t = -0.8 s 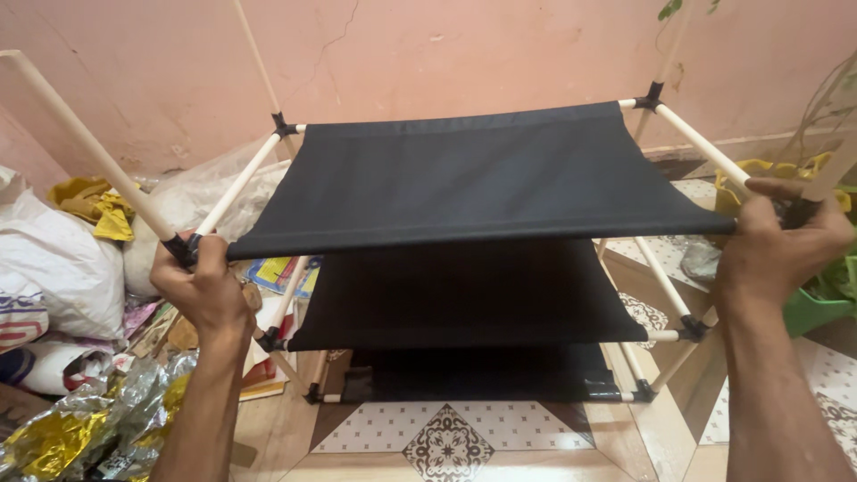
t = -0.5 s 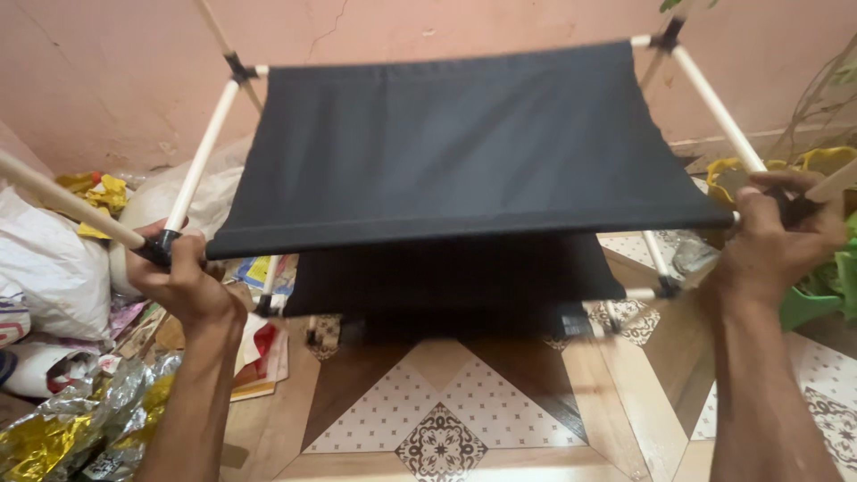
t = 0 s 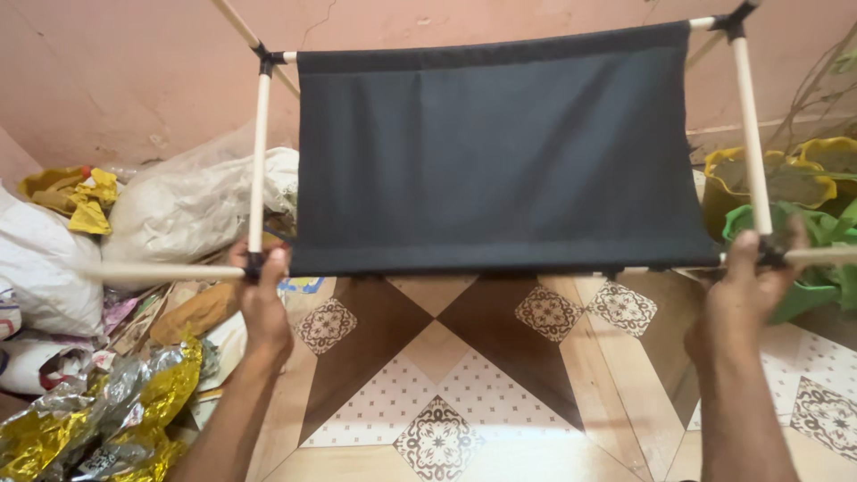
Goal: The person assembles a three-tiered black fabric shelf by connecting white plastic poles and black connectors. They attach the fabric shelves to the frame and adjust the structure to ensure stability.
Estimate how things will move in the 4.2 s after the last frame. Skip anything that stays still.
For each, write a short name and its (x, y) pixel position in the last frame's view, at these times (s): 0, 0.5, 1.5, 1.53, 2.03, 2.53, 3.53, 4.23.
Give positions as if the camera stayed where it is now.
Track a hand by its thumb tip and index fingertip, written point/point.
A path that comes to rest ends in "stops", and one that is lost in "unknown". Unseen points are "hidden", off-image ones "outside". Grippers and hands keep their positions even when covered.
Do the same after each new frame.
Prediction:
black fabric shelf rack with white frame: (495, 167) (497, 221) (505, 243) (505, 243) (506, 243) (499, 234) (486, 209) (486, 206)
white plastic pole: (233, 20) (187, 189) (278, 331) (279, 331) (277, 329) (281, 323) (292, 280) (296, 274)
left hand: (275, 254)/(260, 241) (324, 315)/(338, 323) (348, 331)/(365, 338) (343, 328)/(363, 337) (285, 268)/(318, 292) (308, 261)/(308, 242) (302, 222)/(316, 226) (301, 225)/(316, 231)
right hand: (746, 237)/(793, 223) (670, 331)/(653, 331) (610, 324)/(609, 327) (609, 324)/(607, 327) (497, 340)/(485, 351) unknown

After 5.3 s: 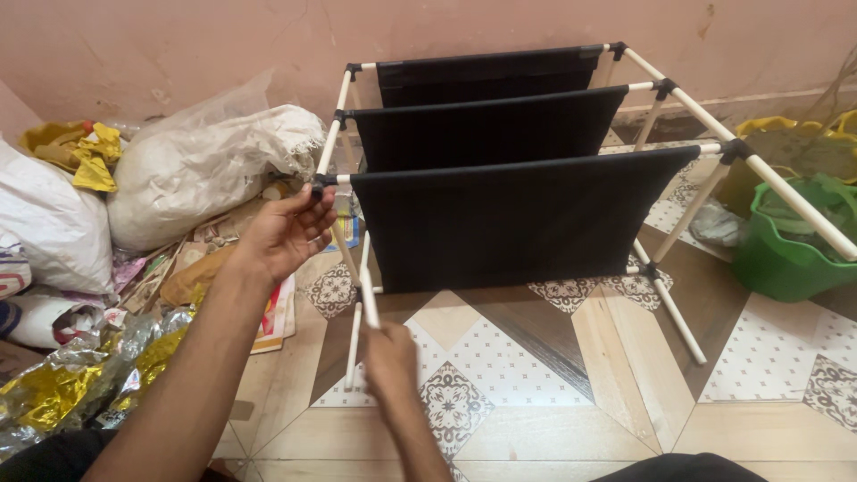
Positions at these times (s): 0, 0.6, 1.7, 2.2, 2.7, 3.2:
black fabric shelf rack with white frame: (498, 174) (498, 172) (499, 158) (500, 149) stops
white plastic pole: (374, 315) (413, 335) (383, 343) (383, 343) (383, 343) hidden
left hand: (308, 189)/(324, 192) (336, 258)/(345, 266) (361, 329)/(352, 331) (362, 302)/(358, 323) (370, 289)/(375, 296) (372, 289)/(376, 297)
right hand: (373, 331)/(364, 330) (431, 372)/(450, 356) (374, 367)/(372, 373) (361, 334)/(354, 349) (375, 339)/(360, 361) (372, 341)/(357, 365)

